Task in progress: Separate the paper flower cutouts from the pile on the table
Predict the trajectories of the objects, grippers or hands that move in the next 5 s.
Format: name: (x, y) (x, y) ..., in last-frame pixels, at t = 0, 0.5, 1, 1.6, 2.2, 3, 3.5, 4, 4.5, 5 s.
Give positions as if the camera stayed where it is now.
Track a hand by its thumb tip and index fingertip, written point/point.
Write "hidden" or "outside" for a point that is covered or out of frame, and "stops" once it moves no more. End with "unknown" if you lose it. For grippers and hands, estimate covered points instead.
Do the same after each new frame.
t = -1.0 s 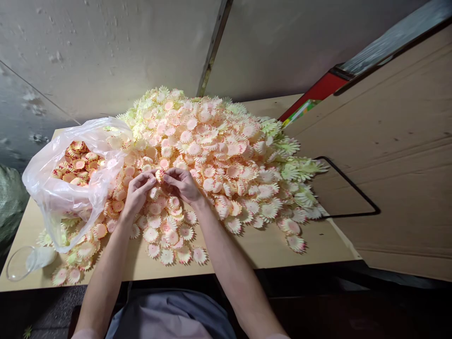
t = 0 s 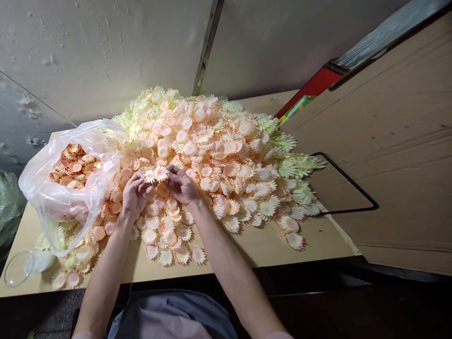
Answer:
left hand: (145, 178)/(141, 180) (149, 177)/(146, 180) (148, 177)/(143, 175) (154, 180)/(148, 177) (151, 178)/(142, 175) (144, 175)/(141, 180) (151, 179)/(148, 173) (156, 182)/(155, 179) (158, 187)/(150, 177) (157, 186)/(153, 172)
right hand: (167, 174)/(168, 172) (160, 176)/(160, 177) (162, 173)/(162, 172) (154, 181)/(160, 172) (160, 173)/(170, 167) (156, 178)/(163, 177) (164, 170)/(164, 162) (160, 177)/(163, 160) (157, 179)/(159, 173) (158, 179)/(158, 175)

